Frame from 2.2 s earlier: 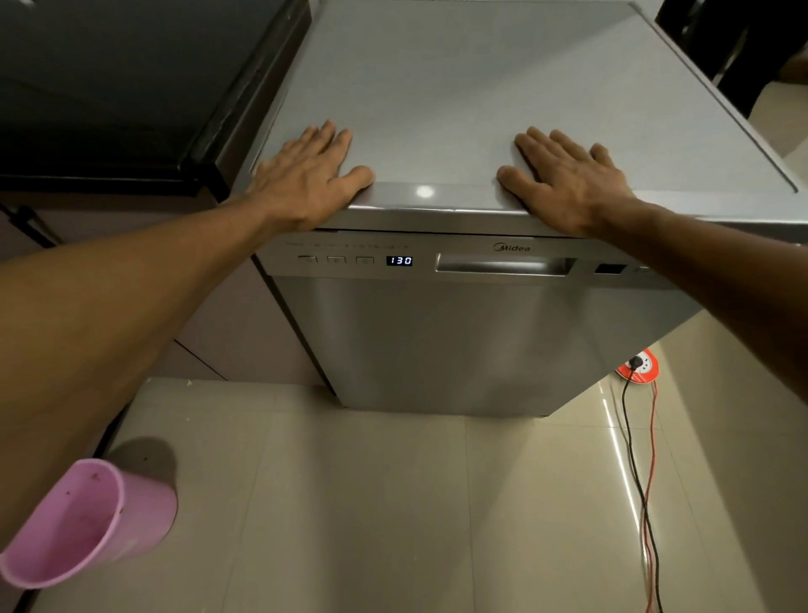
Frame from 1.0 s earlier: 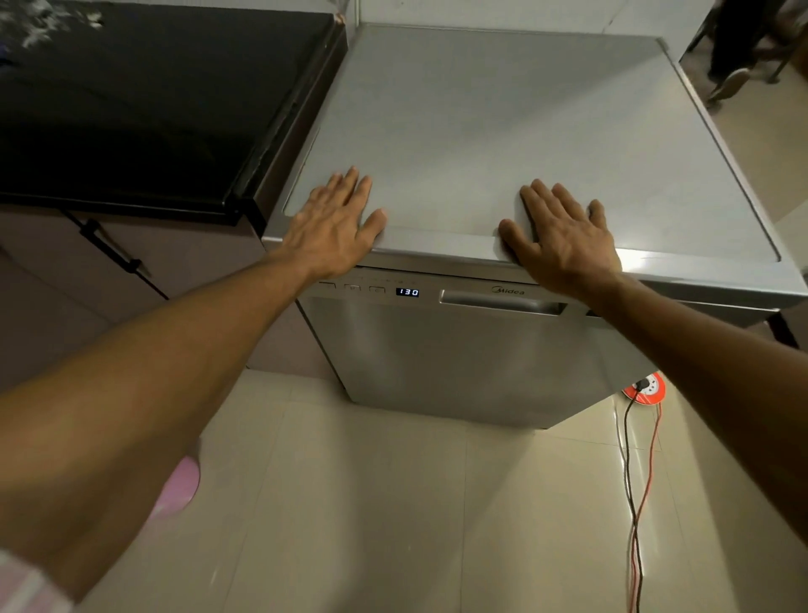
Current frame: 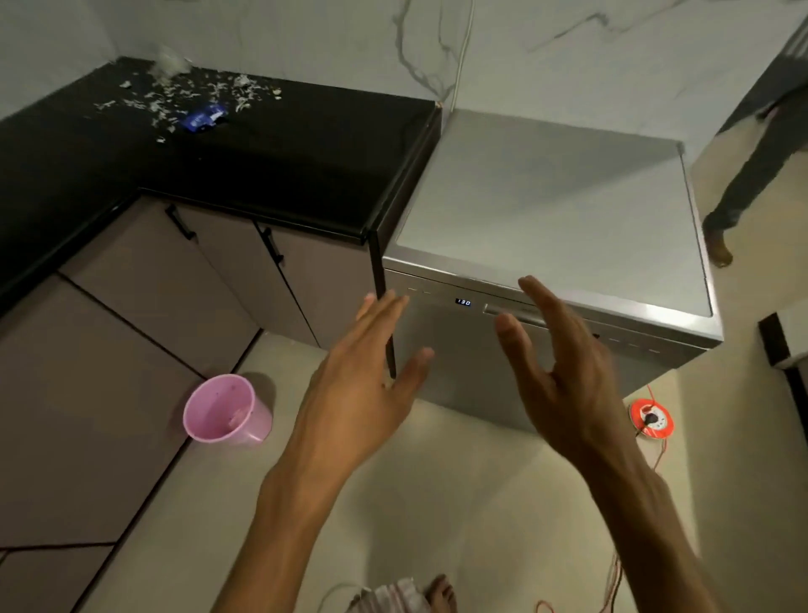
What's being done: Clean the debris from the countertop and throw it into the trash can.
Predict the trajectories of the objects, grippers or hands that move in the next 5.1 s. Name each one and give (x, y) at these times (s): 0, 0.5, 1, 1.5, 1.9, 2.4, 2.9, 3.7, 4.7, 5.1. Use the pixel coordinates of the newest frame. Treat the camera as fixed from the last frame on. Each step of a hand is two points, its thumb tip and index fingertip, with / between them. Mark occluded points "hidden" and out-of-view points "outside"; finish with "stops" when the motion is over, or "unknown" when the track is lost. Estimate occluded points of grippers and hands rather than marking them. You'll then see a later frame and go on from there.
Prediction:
left hand: (432, 345)/(407, 278) (343, 334)/(308, 267) (171, 255)/(154, 204) (112, 212)/(107, 180) (147, 168)/(119, 127) (148, 115)/(122, 88) (143, 117)/(130, 107) (171, 125)/(139, 122) (179, 104)/(154, 98) (179, 102)/(155, 98)
right hand: (504, 325)/(520, 276) (395, 332)/(422, 268) (198, 245)/(258, 200) (121, 194)/(177, 163) (136, 132)/(169, 112) (135, 80)/(164, 83) (145, 112)/(171, 109) (179, 124)/(208, 115) (223, 74)/(236, 74) (191, 68)/(193, 78)

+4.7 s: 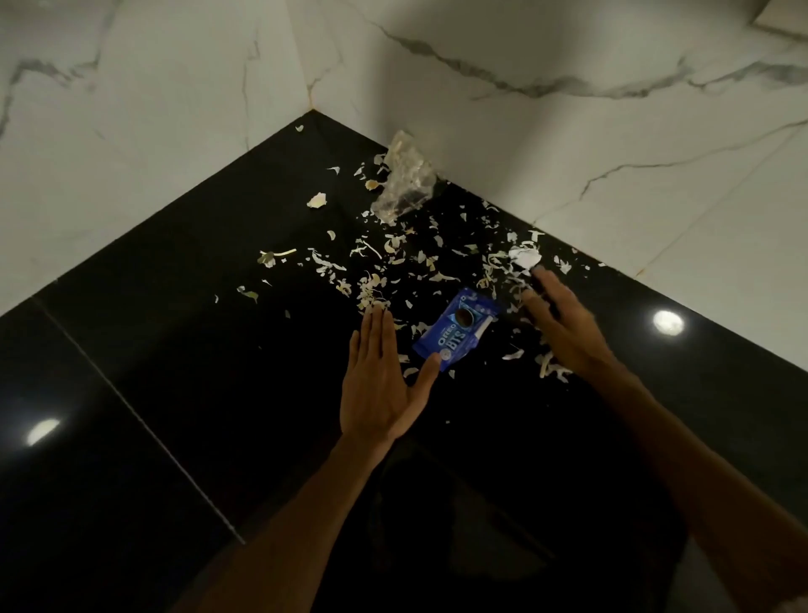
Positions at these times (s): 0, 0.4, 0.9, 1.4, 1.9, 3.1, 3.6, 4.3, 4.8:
pile of garlic peels: (423, 265) (415, 266) (404, 271) (431, 298) (431, 298) (404, 293) (406, 304) (413, 299) (413, 299)
left hand: (437, 352)/(381, 304) (438, 347)/(382, 301) (436, 346)/(383, 301) (434, 346)/(382, 303) (429, 343)/(381, 306) (277, 251)/(252, 229) (369, 316)/(359, 282) (377, 333)/(337, 301) (352, 158)/(336, 150)
right hand: (538, 283)/(547, 261) (468, 243)/(453, 241) (436, 244)/(427, 234) (546, 340)/(580, 314) (465, 442)/(537, 373) (428, 329)/(484, 291) (437, 320)/(482, 290) (438, 320)/(481, 289) (438, 317)/(482, 282)

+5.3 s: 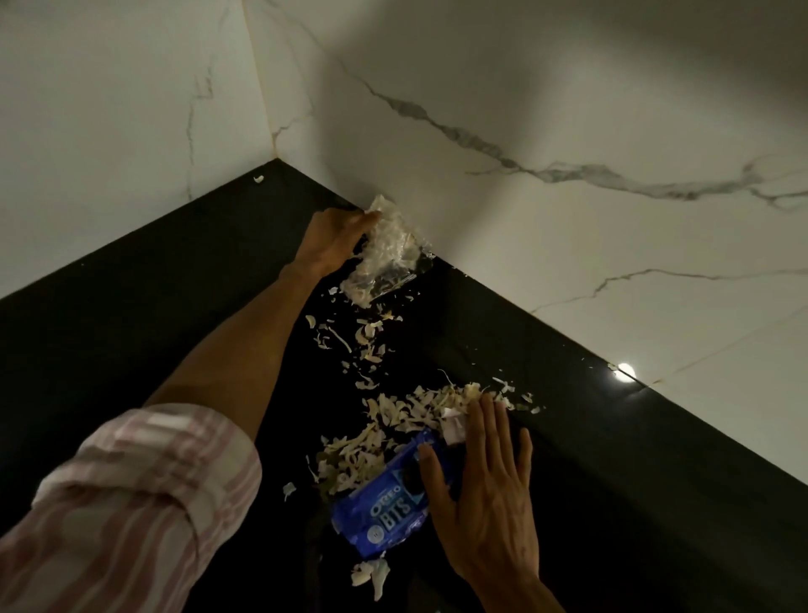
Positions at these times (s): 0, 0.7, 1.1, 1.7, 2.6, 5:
blue Oreo wrapper: (389, 502) (389, 502) (389, 502) (413, 513) (464, 557) hidden
crumpled clear plastic wrapper: (385, 253) (430, 363) (438, 365) (405, 406) (427, 454) hidden
pile of garlic peels: (391, 420) (378, 434) (462, 426) (448, 444) (410, 467) hidden
left hand: (378, 214)/(359, 246) (378, 344)/(396, 333) (422, 381)/(409, 331) (405, 421)/(393, 399) (431, 475)/(399, 424) unknown
right hand: (428, 451)/(482, 388) (459, 449)/(488, 397) (479, 442)/(506, 400) (413, 378)/(404, 339) (438, 459)/(409, 457) unknown

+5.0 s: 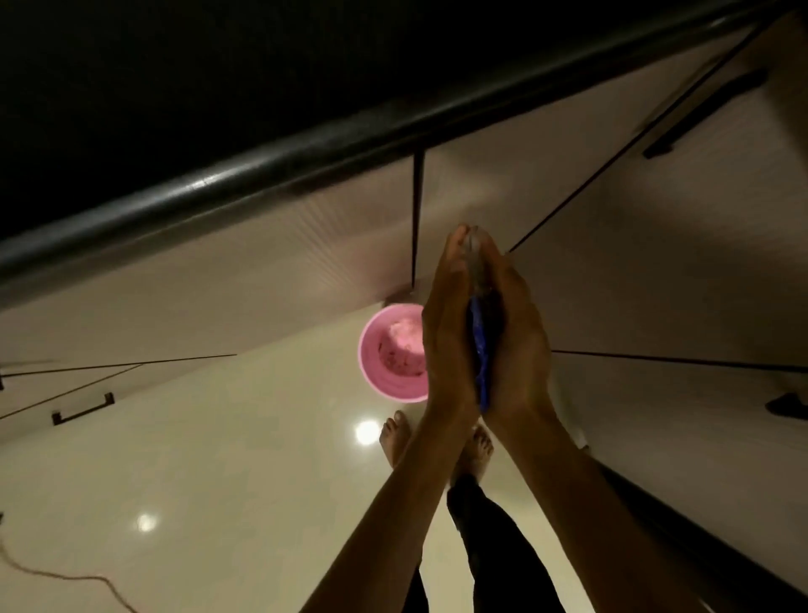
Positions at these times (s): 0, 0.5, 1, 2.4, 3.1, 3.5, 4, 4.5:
blue Oreo wrapper: hidden hidden (401, 367) hidden (524, 442) (524, 442) hidden hidden
crumpled clear plastic wrapper: hidden hidden (406, 352) hidden (564, 425) (564, 425) hidden hidden

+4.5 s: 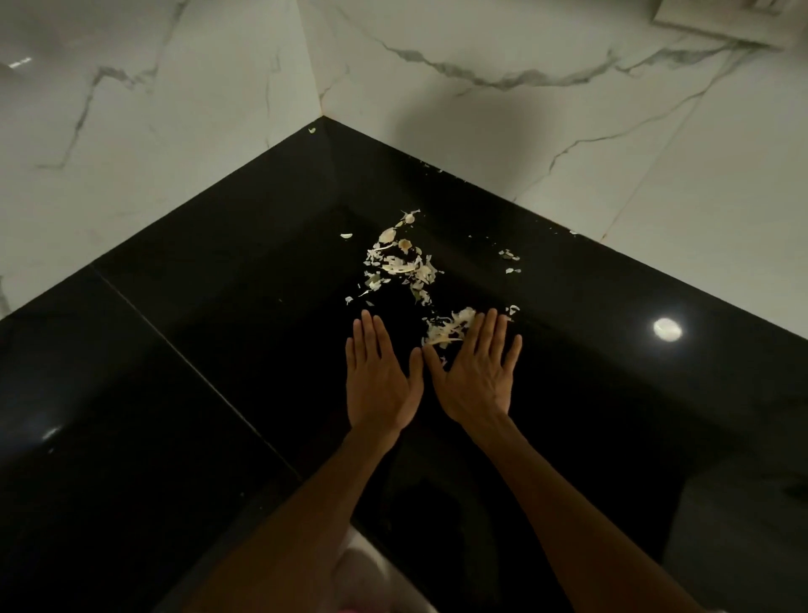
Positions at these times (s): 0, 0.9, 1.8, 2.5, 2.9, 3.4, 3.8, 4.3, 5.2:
left hand: (417, 344)/(370, 313) (425, 331)/(374, 298) (424, 329)/(374, 296) (427, 334)/(374, 300) (424, 330)/(374, 297) (418, 322)/(369, 294) (365, 286)/(321, 265) (336, 195)/(310, 182) (371, 181)/(376, 166)
right hand: (430, 341)/(486, 313) (500, 233)/(486, 241) (397, 245)/(385, 245) (328, 250)/(347, 227) (415, 240)/(430, 226) (440, 213)/(439, 223) (434, 217)/(441, 209) stops

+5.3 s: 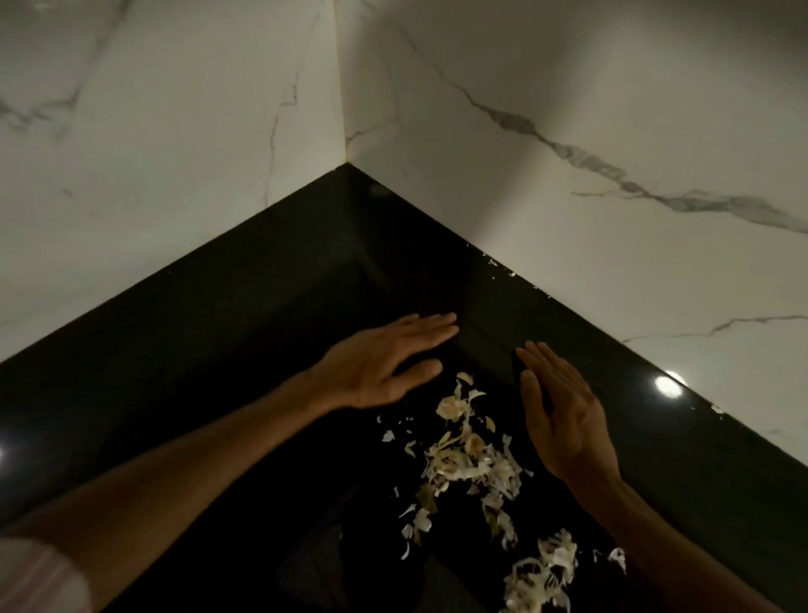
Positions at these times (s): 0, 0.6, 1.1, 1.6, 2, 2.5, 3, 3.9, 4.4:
left hand: (440, 361)/(454, 321) (425, 348)/(430, 313) stops
right hand: (525, 373)/(519, 345) (438, 272)/(451, 236) (502, 280)/(497, 291) (510, 298)/(508, 281) (516, 287)/(518, 303) (517, 319)/(504, 309) (550, 303)/(543, 340) (485, 329)/(465, 311) (665, 425)/(649, 390)

